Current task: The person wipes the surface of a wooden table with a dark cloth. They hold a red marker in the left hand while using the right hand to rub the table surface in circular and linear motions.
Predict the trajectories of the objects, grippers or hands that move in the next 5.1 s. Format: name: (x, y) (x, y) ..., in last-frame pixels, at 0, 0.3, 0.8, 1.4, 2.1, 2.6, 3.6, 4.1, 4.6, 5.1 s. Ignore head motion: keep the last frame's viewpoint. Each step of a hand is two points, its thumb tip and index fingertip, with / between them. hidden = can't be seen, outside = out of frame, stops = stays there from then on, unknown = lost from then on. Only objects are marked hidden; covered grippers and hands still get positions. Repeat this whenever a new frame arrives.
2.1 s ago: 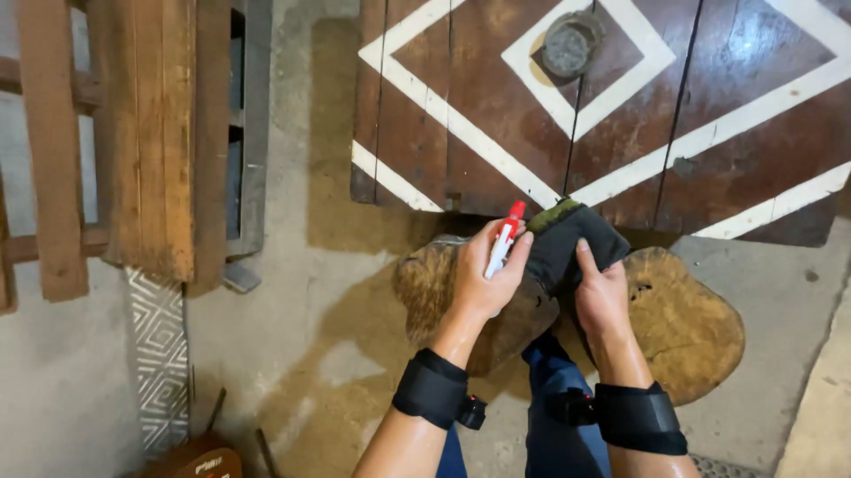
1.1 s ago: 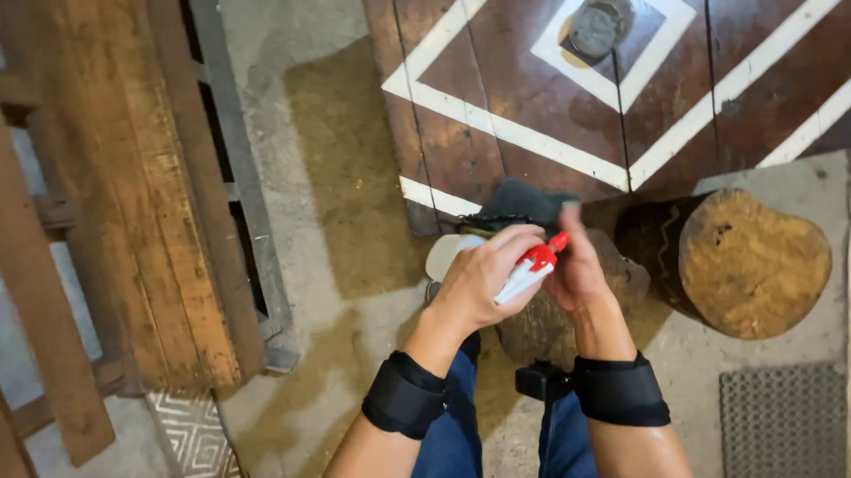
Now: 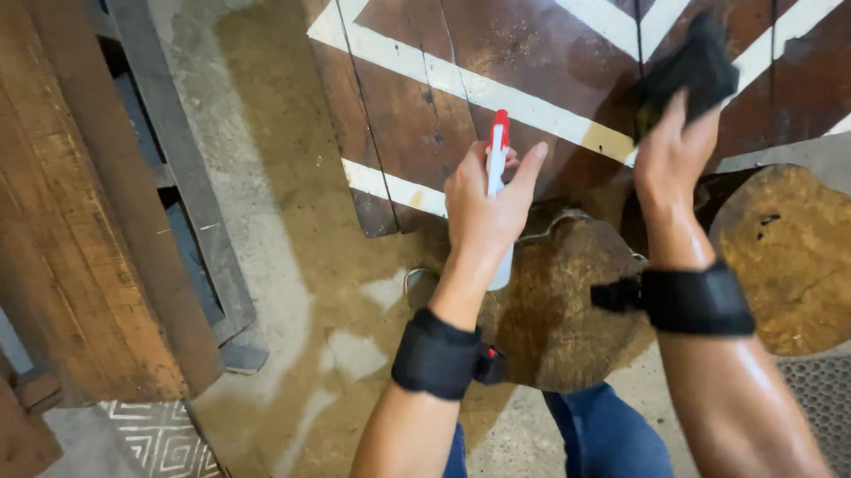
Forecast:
white spray bottle with red nozzle: (497, 170) (457, 218) (420, 234) (422, 244) (473, 266) (508, 249) (443, 323) (459, 301) (419, 321) (339, 309)
dark grey and green cloth: (689, 77) (604, 51) (464, 78) (546, 76) (713, 124) (643, 120) (537, 146) (540, 195) (527, 163) (455, 154)
left hand: (539, 152)/(510, 170) (490, 194)/(470, 197) (454, 211)/(440, 214) (454, 225)/(440, 222) (504, 250)/(488, 247) (530, 250)/(512, 245) (470, 313)/(456, 310) (485, 292)/(472, 289) (442, 311)/(435, 309) (359, 296)/(353, 297)
right hand: (682, 92)/(691, 69) (540, 59)/(577, 19) (439, 138)/(419, 86) (497, 124)/(499, 71) (774, 136)/(737, 88) (600, 154)/(621, 113) (527, 182)/(512, 141) (507, 242)/(508, 200) (491, 185)/(494, 162) (435, 197)/(432, 150)

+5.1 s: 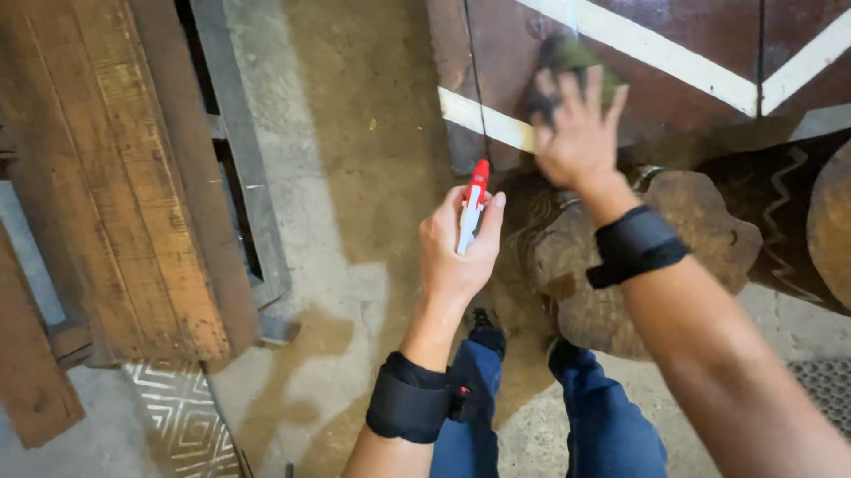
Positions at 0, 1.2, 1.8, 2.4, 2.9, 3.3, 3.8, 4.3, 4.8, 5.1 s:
white spray bottle with red nozzle: (471, 212) (424, 113) (437, 256) outside hidden hidden hidden hidden hidden hidden
dark grey and green cloth: (572, 77) (458, 38) (507, 175) outside hidden hidden hidden hidden hidden hidden
left hand: (499, 195)/(486, 200) (446, 92)/(437, 96) (481, 220)/(471, 226) outside unknown
right hand: (541, 127)/(544, 74) (457, 114)/(420, 70) (527, 175)/(500, 158) outside/(840, 463) unknown

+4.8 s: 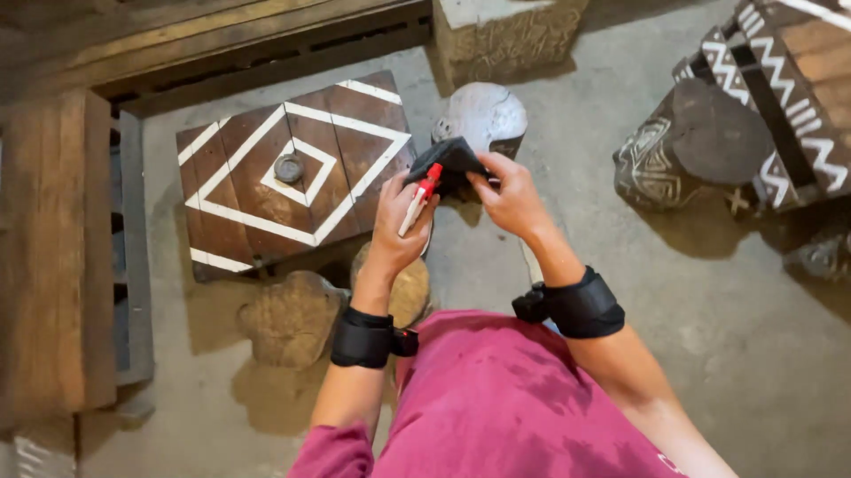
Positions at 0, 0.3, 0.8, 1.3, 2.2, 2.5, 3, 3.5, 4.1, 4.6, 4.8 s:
white spray bottle with red nozzle: (418, 207) (487, 183) (505, 91) outside outside outside outside outside outside outside outside
dark grey and green cloth: (448, 162) (505, 141) (506, 52) outside outside outside outside outside outside outside outside
left hand: (435, 201)/(431, 186) (502, 174)/(495, 158) (515, 82)/(508, 72) outside outside outside outside outside outside outside outside
right hand: (473, 182)/(472, 163) (533, 149)/(522, 122) (532, 59)/(516, 48) outside outside outside outside outside outside outside outside

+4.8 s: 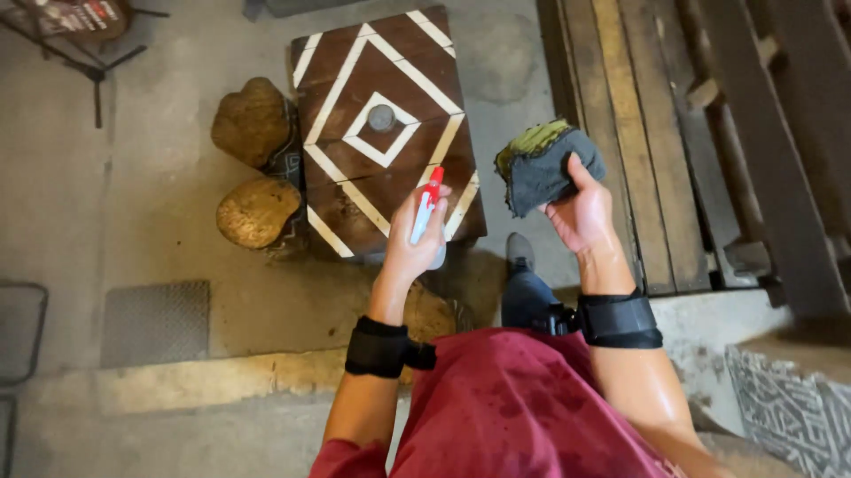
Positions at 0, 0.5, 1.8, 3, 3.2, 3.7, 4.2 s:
white spray bottle with red nozzle: (425, 212) (467, 85) outside outside (437, 2) (433, 13) (431, 25)
dark grey and green cloth: (548, 166) (592, 12) outside outside outside outside (421, 10)
left hand: (445, 204)/(446, 192) (484, 69)/(483, 61) outside outside outside/(437, 2) outside/(435, 15) (435, 11)/(434, 22)
right hand: (574, 145)/(548, 136) outside outside outside outside outside (419, 31)/(408, 16)

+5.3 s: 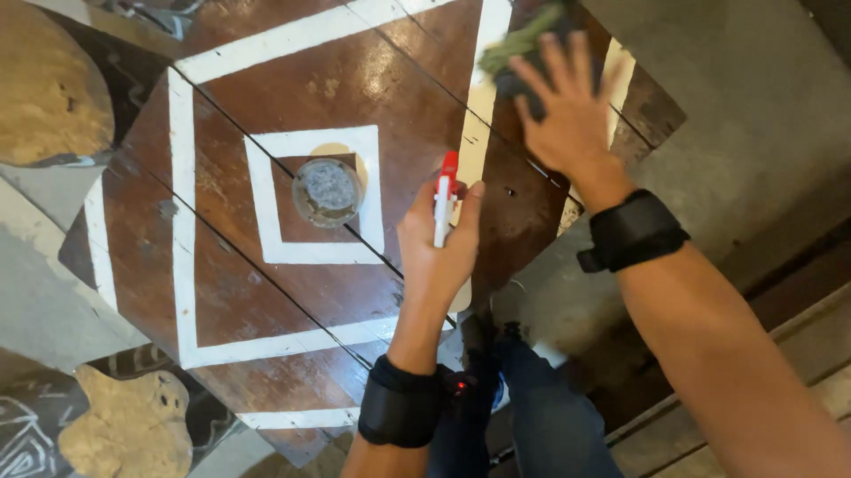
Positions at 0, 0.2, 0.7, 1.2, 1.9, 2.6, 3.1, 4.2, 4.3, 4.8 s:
white spray bottle with red nozzle: (444, 206) (468, 198) (482, 195) (480, 205) (460, 242) (408, 253) (337, 297) (328, 315) (345, 314) (376, 329)
dark grey and green cloth: (535, 60) (569, 77) (625, 84) (564, 154) (553, 150) (599, 97) (393, 150) (485, 153) (465, 183) (534, 200)
left hand: (475, 187)/(460, 187) (500, 184)/(481, 186) (520, 184)/(496, 181) (518, 195)/(496, 192) (492, 230)/(475, 227) (432, 240)/(413, 258) (357, 287)/(347, 288) (349, 309)/(343, 306) (367, 309)/(359, 305) (401, 327)/(391, 322)
right hand: (510, 111)/(502, 74) (521, 134)/(525, 85) (599, 138)/(610, 88) (573, 215)/(558, 161) (551, 182)/(559, 154) (628, 103)/(638, 88) (375, 216)/(351, 165) (458, 192)/(459, 149) (439, 232)/(438, 186) (504, 226)/(510, 189)

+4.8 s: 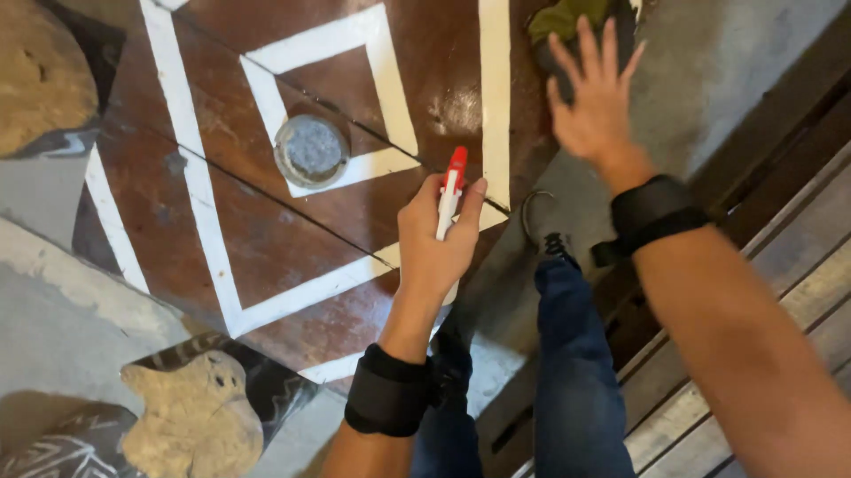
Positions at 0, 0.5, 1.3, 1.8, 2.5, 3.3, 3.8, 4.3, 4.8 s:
white spray bottle with red nozzle: (451, 199) (435, 244) (334, 284) (388, 222) (375, 236) (386, 271) (417, 259) (392, 299) (319, 327)
dark grey and green cloth: (581, 40) (497, 159) (388, 134) (498, 71) (405, 115) (495, 61) (482, 159) (502, 176) (336, 283)
left hand: (481, 184)/(464, 191) (464, 232)/(451, 232) (352, 267)/(353, 271) (410, 212)/(397, 212) (400, 216)/(387, 230) (409, 250)/(401, 251) (443, 252)/(433, 246) (417, 294)/(406, 291) (348, 324)/(293, 274)
right hand: (551, 84)/(551, 38) (482, 223)/(467, 177) (372, 201)/(339, 152) (522, 107)/(568, 40) (429, 186)/(377, 159) (486, 134)/(452, 94) (489, 222)/(456, 180) (468, 229)/(462, 191) (353, 262)/(346, 249)

